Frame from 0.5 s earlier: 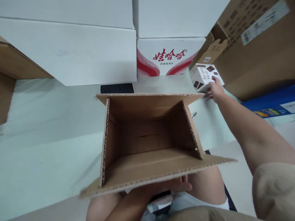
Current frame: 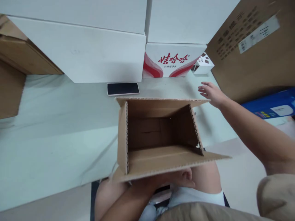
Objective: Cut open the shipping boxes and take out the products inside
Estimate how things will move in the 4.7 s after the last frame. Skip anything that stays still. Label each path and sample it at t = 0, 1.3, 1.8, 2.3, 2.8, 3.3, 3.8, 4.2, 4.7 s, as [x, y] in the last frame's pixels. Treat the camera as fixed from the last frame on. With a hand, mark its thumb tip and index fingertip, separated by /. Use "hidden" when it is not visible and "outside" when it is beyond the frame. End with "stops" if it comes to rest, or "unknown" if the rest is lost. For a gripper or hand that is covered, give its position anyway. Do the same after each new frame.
open cardboard box with green print: [161, 136] hidden [234, 78] [212, 68] stops
plain brown shipping box: [10, 89] [10, 89] [10, 89] [10, 89] [10, 89] [10, 89] outside [76, 103] [146, 119]
left hand: [195, 187]/[191, 182] [185, 183]/[181, 178] [186, 174]/[182, 172] [188, 171]/[182, 168] [158, 142]/[145, 151] unknown

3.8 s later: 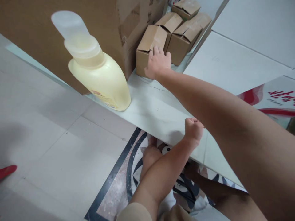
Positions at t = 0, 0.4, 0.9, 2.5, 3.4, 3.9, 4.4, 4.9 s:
plain brown shipping box: [150, 49] [171, 83] [214, 127] [247, 148] [247, 147] [237, 146] [233, 143] [228, 141]
white utility knife: [254, 158] [254, 158] [258, 156] outside outside outside outside outside
left hand: [204, 122]/[196, 125] [186, 113]/[180, 122] [226, 119]/[223, 106] [258, 147]/[252, 132] [258, 149]/[252, 132] [253, 147]/[248, 130] [252, 146]/[248, 129] [250, 144]/[246, 128]
right hand: [145, 67]/[149, 55] [198, 108]/[194, 94] [257, 153]/[254, 149] outside [285, 156]/[287, 157] outside outside outside

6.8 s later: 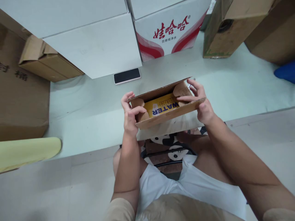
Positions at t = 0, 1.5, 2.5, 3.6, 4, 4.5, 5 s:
plain brown shipping box: [165, 103] [169, 106] [169, 105] [171, 105] [165, 103] [166, 105] [162, 108]
yellow WATER product box: [162, 106] [162, 106] [173, 102] [174, 98] [175, 97] [169, 102] [156, 105]
left hand: [126, 113]/[144, 116] [160, 117]/[163, 97] [170, 112]/[179, 99] unknown

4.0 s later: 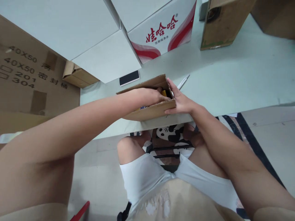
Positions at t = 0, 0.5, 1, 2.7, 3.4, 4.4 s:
plain brown shipping box: [147, 99] [146, 101] [144, 103] [150, 82] [142, 83] [142, 83]
yellow WATER product box: [163, 94] [155, 99] [142, 102] [93, 86] [117, 124] [104, 19]
left hand: [163, 106]/[168, 105] [150, 107]/[158, 107] [122, 108]/[134, 108] [57, 76]/[82, 77] unknown
right hand: [165, 115]/[165, 78] [163, 119]/[163, 81] [161, 121]/[160, 85] [144, 102]/[159, 74] [140, 132]/[145, 103] [117, 4]/[119, 17]

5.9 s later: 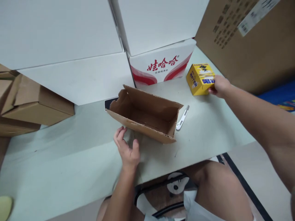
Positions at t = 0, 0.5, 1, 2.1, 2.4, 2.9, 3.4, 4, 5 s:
plain brown shipping box: [145, 115] [145, 115] [152, 114] [221, 82] [217, 73] [201, 50] [195, 68] stops
brown shipping box with clear tape: [39, 103] [39, 103] [39, 103] [39, 103] [39, 103] [39, 103] [39, 103] [39, 104] [126, 137]
left hand: [135, 140]/[126, 130] [133, 141]/[126, 131] [133, 144]/[128, 134] [151, 142]/[142, 150] [153, 143]/[145, 152] [154, 142]/[147, 151] [142, 152]/[136, 166] [113, 160]/[102, 179] [54, 167]/[59, 152]
right hand: [213, 78]/[207, 79] [190, 93]/[191, 89] [183, 122]/[187, 119] [247, 82]/[237, 87] [240, 71]/[232, 76] [216, 47]/[203, 57] unknown

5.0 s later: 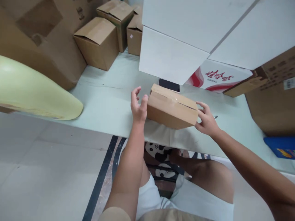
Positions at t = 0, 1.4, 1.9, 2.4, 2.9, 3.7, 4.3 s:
white utility knife: [215, 117] [250, 117] [254, 127] [250, 127] [248, 124] [248, 127] [219, 118]
brown shipping box with clear tape: [172, 107] [197, 118] [206, 120] [207, 119] [206, 120] [205, 120] [204, 121]
left hand: [146, 94]/[140, 89] [184, 115]/[180, 103] [191, 120]/[188, 107] [194, 119]/[190, 108] [194, 121]/[189, 108] [191, 121]/[185, 103] [188, 115]/[184, 114]
right hand: [191, 120]/[186, 111] [251, 124]/[248, 121] outside/[264, 131] [263, 124]/[247, 126] [253, 118]/[237, 124] [274, 124]/[256, 128] [209, 126]/[211, 124]

